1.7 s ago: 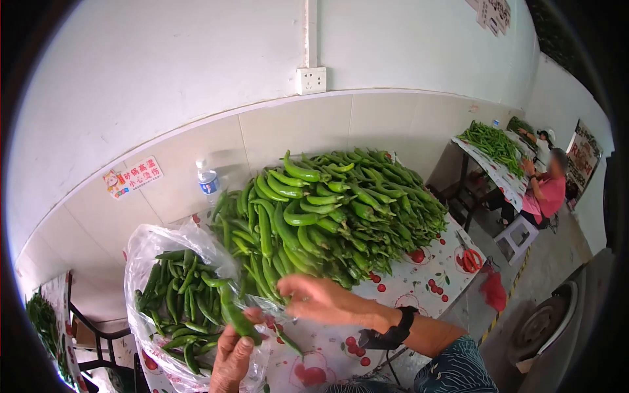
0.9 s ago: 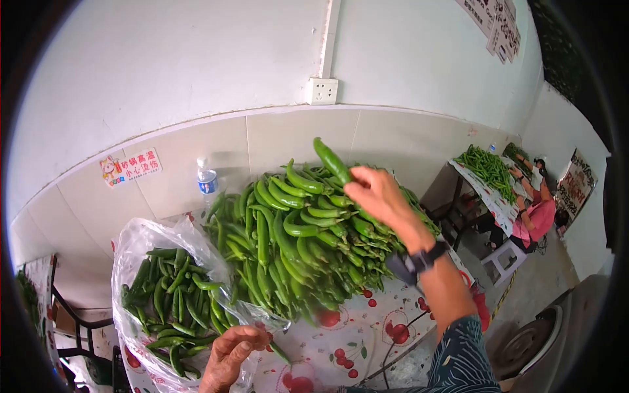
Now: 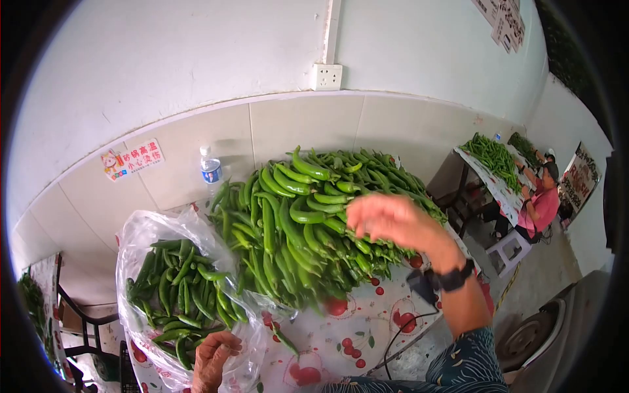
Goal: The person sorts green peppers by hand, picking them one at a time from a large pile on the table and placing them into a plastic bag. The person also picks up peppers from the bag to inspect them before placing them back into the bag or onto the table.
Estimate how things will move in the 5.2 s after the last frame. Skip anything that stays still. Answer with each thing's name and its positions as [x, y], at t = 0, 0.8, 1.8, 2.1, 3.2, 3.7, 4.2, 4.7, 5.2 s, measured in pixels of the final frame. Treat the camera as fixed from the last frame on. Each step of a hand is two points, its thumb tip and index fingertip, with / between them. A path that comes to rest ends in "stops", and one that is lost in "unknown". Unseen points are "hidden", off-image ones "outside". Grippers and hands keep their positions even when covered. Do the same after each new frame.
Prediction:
curved green pepper: hidden hidden hidden hidden [317, 324] [385, 188] [378, 170] hidden hidden
light green pepper: hidden hidden hidden hidden [224, 352] [229, 358] [230, 358] [229, 358] [254, 289]
straight green pepper: hidden hidden hidden hidden [199, 332] [208, 336] [208, 336] [208, 334] [239, 294]
left hand: [228, 347]/[234, 338] [159, 376]/[142, 366] [193, 348]/[186, 327] [190, 342]/[182, 326] [215, 337]/[219, 335] [220, 344]/[223, 341] [222, 342]/[219, 338] [221, 342]/[223, 334] [256, 310]/[258, 289]
right hand: [365, 227]/[349, 215] [329, 365]/[326, 358] [330, 342]/[325, 341] [329, 342]/[325, 342] [334, 326]/[333, 310] [400, 203]/[409, 188] [385, 175]/[385, 164] [392, 174]/[389, 164] [267, 329]/[257, 294]

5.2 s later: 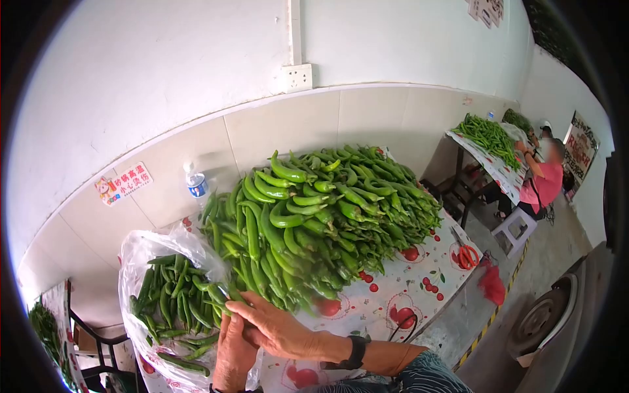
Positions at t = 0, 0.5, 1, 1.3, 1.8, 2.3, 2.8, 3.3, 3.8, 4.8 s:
light green pepper: [232, 296] [308, 237] [349, 156] hidden hidden hidden hidden hidden hidden hidden
straight green pepper: [219, 302] [227, 308] [235, 323] [235, 320] [218, 300] [253, 261] [307, 147] hidden hidden hidden
left hand: [235, 315]/[238, 296] [236, 323]/[243, 315] [241, 339]/[252, 333] [244, 340]/[252, 330] [224, 318]/[244, 326] [251, 329]/[262, 327] [232, 347]/[240, 341] [230, 362]/[235, 358] [227, 364]/[225, 358] [239, 317]/[221, 291]
right hand: [249, 334]/[233, 300] [319, 257]/[315, 229] [356, 166]/[358, 151] [347, 172]/[349, 161] [306, 198]/[300, 189] [254, 283]/[250, 274] [313, 157]/[320, 146] [304, 266]/[292, 250] [286, 354]/[283, 344] [290, 343]/[286, 341]

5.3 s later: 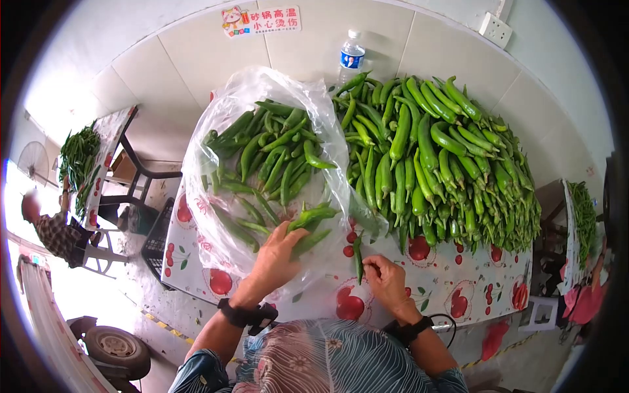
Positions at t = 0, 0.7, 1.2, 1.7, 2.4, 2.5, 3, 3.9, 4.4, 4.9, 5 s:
tapered green pepper: hidden [357, 229] [409, 281] [561, 206] [535, 178] hidden hidden hidden hidden hidden hidden
slender light green pepper: [311, 215] [335, 240] [382, 272] [355, 261] [353, 244] [368, 224] [438, 282] [568, 201] [548, 172] hidden hidden
long split green pepper: [306, 222] [320, 246] [370, 275] [345, 262] [339, 250] [351, 239] [408, 272] [382, 257] [382, 262] [392, 264] [400, 264]
plump green pepper: [309, 242] [309, 271] [354, 296] [337, 278] [326, 269] [336, 263] [389, 306] [348, 269] [350, 273] [359, 274] [365, 275]
left hand: [299, 259]/[304, 231] [301, 288]/[313, 259] [341, 306]/[360, 289] [325, 291]/[335, 269] [323, 285]/[329, 256] [347, 283]/[348, 245] [380, 313]/[399, 296] [348, 287]/[363, 250] [347, 291]/[365, 256] [359, 292]/[375, 257] [369, 294]/[383, 267]
right hand: [368, 268]/[367, 262] [382, 266]/[383, 244] [433, 273]/[428, 271] [568, 227]/[569, 223] [543, 187]/[544, 181] [545, 189]/[545, 182] [442, 291]/[451, 249] [571, 230]/[577, 225] [551, 195]/[557, 185] [534, 213]/[535, 205] [465, 253]/[463, 238]

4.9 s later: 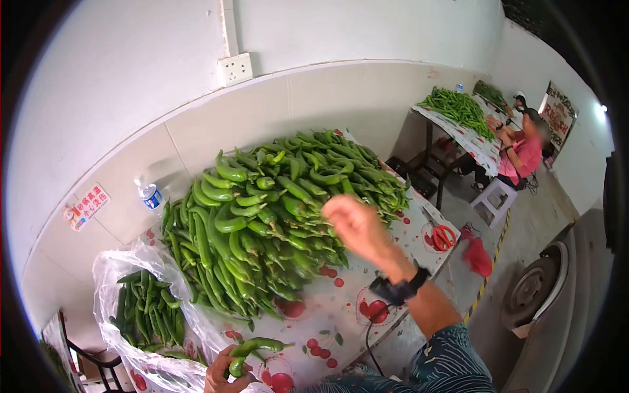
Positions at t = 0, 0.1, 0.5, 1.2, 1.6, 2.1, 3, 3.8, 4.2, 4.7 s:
long split green pepper: [258, 344] [256, 343] [256, 354] [266, 316] [248, 330] [252, 331] [252, 315] [286, 172] [284, 165] [273, 176]
plump green pepper: [237, 366] [234, 368] [240, 378] [250, 346] [244, 364] [235, 369] [213, 360] [206, 365] stops
left hand: [250, 377]/[238, 349] [250, 377]/[243, 354] [252, 383]/[250, 372] [258, 353]/[245, 343] [238, 353]/[222, 355] [244, 365]/[228, 362] [231, 361]/[222, 352] [220, 366]/[218, 362] [218, 361]/[221, 359] [216, 366]/[219, 364]
right hand: [340, 208]/[334, 201] [293, 302]/[281, 293] [256, 362]/[236, 348] [256, 331]/[244, 315] [247, 347]/[236, 326] [263, 337]/[254, 315] [300, 305]/[282, 297] [309, 190]/[309, 175] [310, 168]/[307, 163] [298, 161]/[296, 157]

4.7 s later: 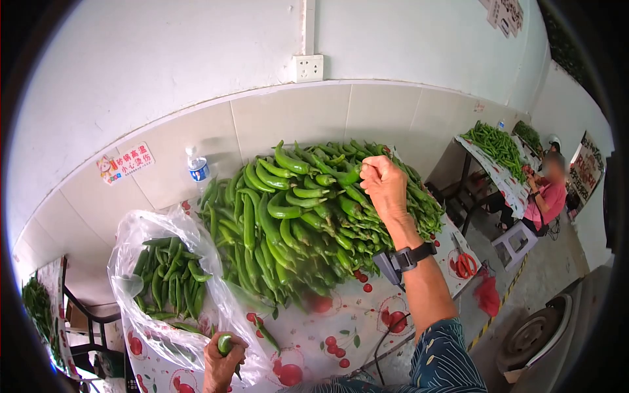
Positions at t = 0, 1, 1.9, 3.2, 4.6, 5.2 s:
clear plastic bag of peppers: [173, 293] [173, 293] [173, 293] [173, 293] [174, 309] [178, 294]
plump green pepper: [226, 345] [230, 343] [248, 299] [308, 157] hidden hidden
left hand: [240, 345]/[243, 343] [243, 348]/[241, 340] [247, 336]/[265, 330] [231, 347]/[231, 336] [142, 331]/[113, 313] [118, 296]/[119, 290]
right hand: [365, 167]/[364, 162] [370, 186]/[370, 182] [251, 326]/[244, 310] [313, 156]/[316, 145] [288, 356]/[286, 352] [287, 350]/[286, 347]

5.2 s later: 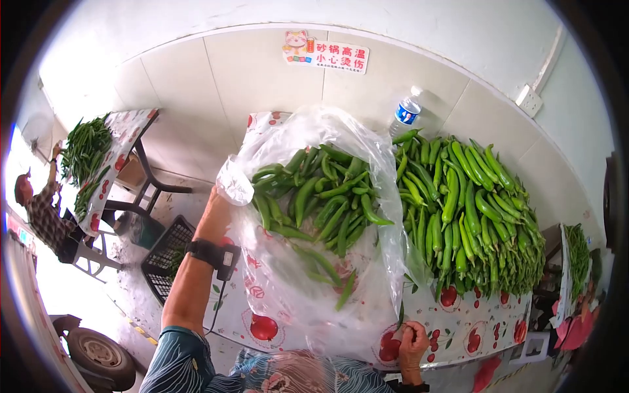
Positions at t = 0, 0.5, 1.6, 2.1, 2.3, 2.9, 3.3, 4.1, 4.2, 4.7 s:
clear plastic bag of peppers: [316, 216] [311, 230] [324, 238] [323, 239] [327, 242] [328, 250] [325, 245] [318, 244] [317, 242] [308, 244]
left hand: [241, 184]/[245, 178] [221, 190]/[225, 186] [257, 229]/[261, 222] [249, 241]/[251, 234] [254, 251]/[259, 243] [251, 259]/[259, 244] [258, 265]/[264, 252] [253, 276]/[261, 255] [252, 276]/[262, 258] [230, 275]/[222, 253]
right hand: [410, 328]/[410, 324] [410, 329]/[410, 324] [413, 329]/[414, 324] [414, 329]/[415, 324] [415, 328]/[416, 324] [414, 328]/[413, 324] [410, 330]/[409, 325] [303, 291]/[301, 271] [305, 298]/[302, 277] [333, 311]/[335, 286]

